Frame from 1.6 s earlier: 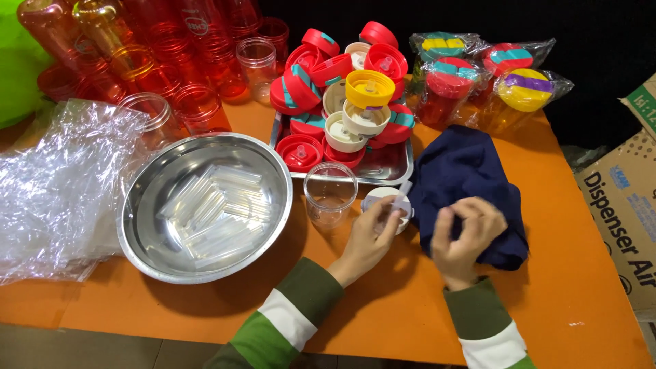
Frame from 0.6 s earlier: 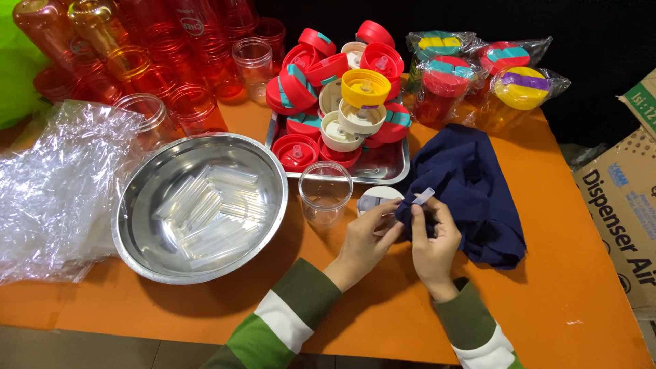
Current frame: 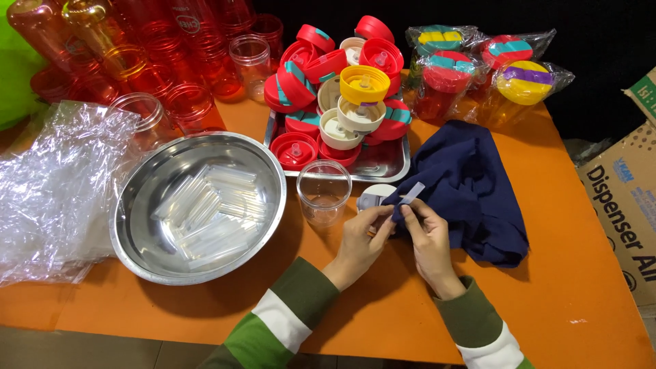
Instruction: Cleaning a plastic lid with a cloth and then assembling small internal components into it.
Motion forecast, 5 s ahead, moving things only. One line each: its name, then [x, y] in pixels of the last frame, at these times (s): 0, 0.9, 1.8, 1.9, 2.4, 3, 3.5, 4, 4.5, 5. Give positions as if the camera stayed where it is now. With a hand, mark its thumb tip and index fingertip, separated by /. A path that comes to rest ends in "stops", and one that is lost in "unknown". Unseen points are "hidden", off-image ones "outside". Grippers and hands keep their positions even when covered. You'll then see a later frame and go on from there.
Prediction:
short translucent straw: [410, 195] [395, 191] [380, 197] [380, 196] [379, 192] [378, 192] [376, 190] [392, 203] [395, 201] [407, 212]
navy blue cloth: [466, 191] [463, 191] [452, 192] [450, 191] [450, 191] [454, 193] [454, 191] [471, 192] stops
left hand: [396, 218]/[396, 210] [383, 215]/[385, 198] [372, 219]/[377, 199] [372, 219]/[378, 196] [373, 211]/[373, 186] [370, 211]/[373, 188] [370, 210]/[372, 188] [395, 223]/[394, 204] [383, 215]/[391, 202] [405, 225]/[405, 215]
right hand: [401, 206]/[394, 202] [395, 210]/[385, 217] [502, 186]/[490, 187] [485, 194]/[461, 180] [491, 189]/[480, 185] [552, 196]/[545, 210] [428, 234]/[439, 210] [547, 229]/[567, 208] [427, 218]/[424, 203] [418, 215]/[416, 202]

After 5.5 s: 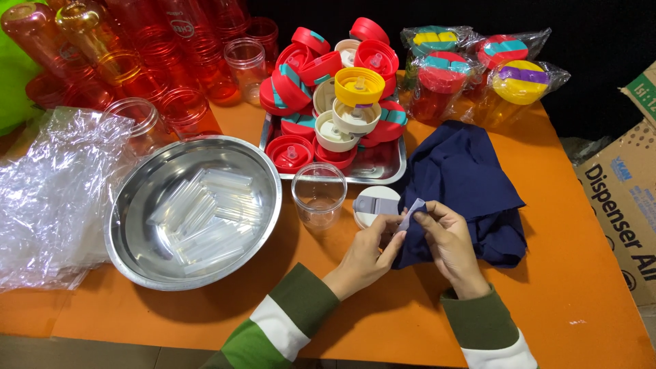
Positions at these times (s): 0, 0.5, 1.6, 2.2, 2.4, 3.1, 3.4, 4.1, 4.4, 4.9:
short translucent straw: [411, 214] [414, 224] [407, 216] [408, 211] [407, 211] [410, 209] [420, 206] [396, 217] stops
left hand: [403, 234]/[403, 221] [410, 238]/[408, 227] [404, 228]/[400, 223] [405, 229]/[401, 217] [405, 229]/[402, 217] [407, 229]/[401, 220] [404, 231]/[398, 226] [399, 222]/[400, 214] [399, 221]/[400, 213] [394, 219]/[392, 213]
right hand: [413, 212]/[414, 211] [454, 200]/[451, 173] [424, 219]/[430, 218] [411, 213]/[413, 203] [407, 213]/[402, 207] [412, 219]/[408, 205] [411, 210]/[401, 203] [393, 224]/[392, 241] [393, 224]/[393, 239] [400, 224]/[407, 228]

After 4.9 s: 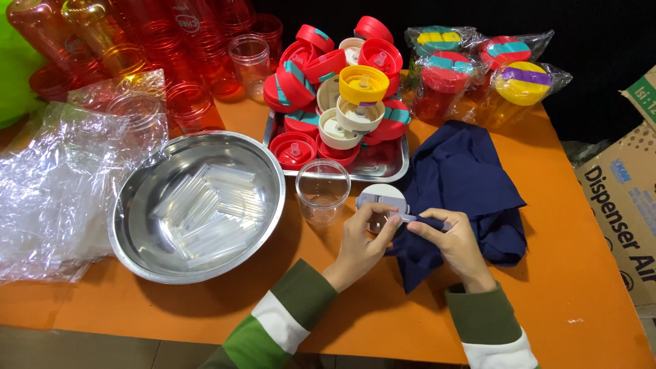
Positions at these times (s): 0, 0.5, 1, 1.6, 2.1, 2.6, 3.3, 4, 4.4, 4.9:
short translucent straw: [403, 217] [418, 202] [423, 203] [416, 218] [421, 214] [418, 194] [418, 219] [390, 210] [401, 222] [414, 214]
left hand: [397, 218]/[396, 212] [402, 221]/[400, 210] [405, 224]/[408, 210] [412, 230]/[405, 215] [414, 232]/[401, 232] [404, 229]/[390, 231] [412, 235]/[397, 239] [393, 212]/[399, 204] [390, 224]/[395, 216] [409, 225]/[403, 218]
right hand: [403, 223]/[410, 227] [419, 204]/[415, 220] [428, 206]/[421, 202] [432, 205]/[422, 207] [432, 201]/[420, 205] [401, 212]/[397, 224] [433, 202]/[418, 206] [401, 225]/[410, 251] [421, 213]/[422, 242] [418, 209]/[417, 197]

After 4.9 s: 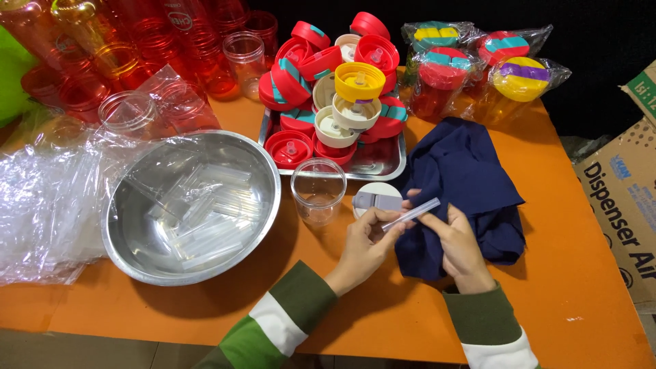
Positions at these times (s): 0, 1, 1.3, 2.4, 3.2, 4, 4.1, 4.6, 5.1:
short translucent straw: [411, 214] [418, 208] [416, 199] [411, 203] [419, 206] [451, 199] [452, 199] [449, 203] [434, 198]
white lid with gray flap: [377, 202] [377, 202] [377, 202] [377, 202] [377, 202] [381, 207] [382, 205] [403, 205] [395, 213]
left hand: [406, 225]/[399, 218] [411, 236]/[411, 221] [398, 227]/[390, 213] [407, 231]/[404, 220] [407, 230]/[403, 218] [390, 233]/[378, 195] [394, 231]/[381, 197] [387, 214]/[386, 193] [372, 208]/[395, 207]
right hand: [415, 209]/[414, 197] [428, 204]/[413, 208] [402, 208]/[391, 215] [405, 213]/[389, 218] [410, 211]/[412, 190] [454, 190]/[443, 194] [455, 190]/[443, 195] [456, 192]/[438, 200] [435, 206]/[431, 224]

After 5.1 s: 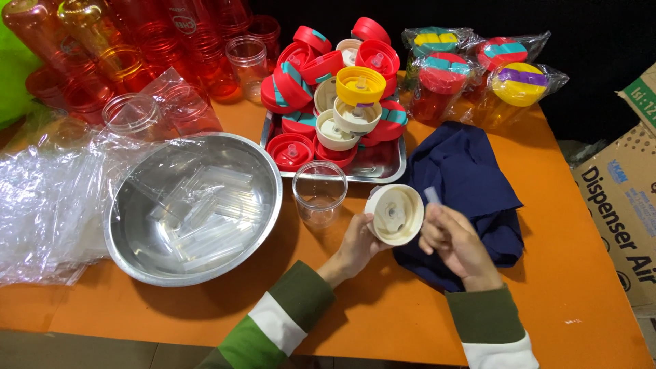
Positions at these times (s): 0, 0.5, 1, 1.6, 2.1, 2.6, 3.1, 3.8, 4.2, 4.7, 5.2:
short translucent straw: [434, 200] [446, 197] [469, 191] [502, 197] [458, 197] [423, 215] [421, 217] [410, 221] [409, 223] [400, 222] [398, 220]
white lid with gray flap: [395, 214] [391, 208] [391, 208] [390, 208] [390, 208] [386, 208] [398, 240] [391, 235] stops
left hand: [372, 210]/[395, 209] [369, 207]/[391, 203] [367, 208]/[389, 204] [366, 204]/[393, 205] [367, 202]/[392, 205] [368, 200]/[388, 200] [391, 216]/[388, 205] [390, 239]/[383, 227] stops
right hand: [435, 208]/[431, 226] [432, 223]/[440, 211] [424, 213]/[464, 210] [477, 200]/[489, 206] [442, 203]/[457, 216] [414, 217]/[415, 203] [412, 212]/[412, 217] [400, 220]/[400, 221] [395, 224]/[400, 225] [387, 224]/[394, 228] [385, 224]/[394, 227]

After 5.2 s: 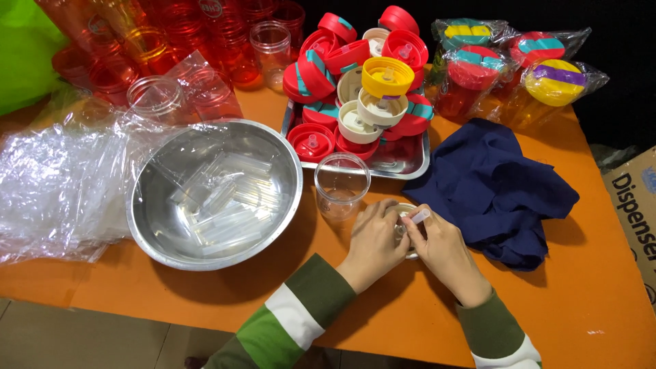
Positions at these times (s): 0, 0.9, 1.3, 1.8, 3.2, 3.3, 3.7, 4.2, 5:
short translucent straw: [416, 218] [411, 216] [413, 223] [411, 229] [428, 231] [448, 210] [474, 184] [397, 217] hidden
white lid with gray flap: [404, 230] [403, 229] [410, 233] [421, 225] [447, 223] [468, 208] [500, 190] [440, 223] [397, 192]
clear plastic cup: [341, 186] [341, 186] [341, 186] [341, 186] [341, 186] [341, 186] [345, 187] [397, 215] [389, 214]
left hand: [407, 236]/[398, 228] [407, 231]/[402, 219] [411, 236]/[401, 230] [418, 226]/[412, 218] [434, 246]/[429, 218] [418, 236]/[405, 199] [368, 193]/[323, 152] [421, 234]/[385, 186] [408, 226]/[376, 174]
right hand: [402, 221]/[411, 225] [394, 219]/[404, 222] [419, 244]/[413, 214] [469, 204]/[413, 190] [490, 207]/[448, 191] [512, 203]/[473, 182] [549, 196]/[511, 179] [415, 254]/[468, 204] [378, 219]/[407, 178]

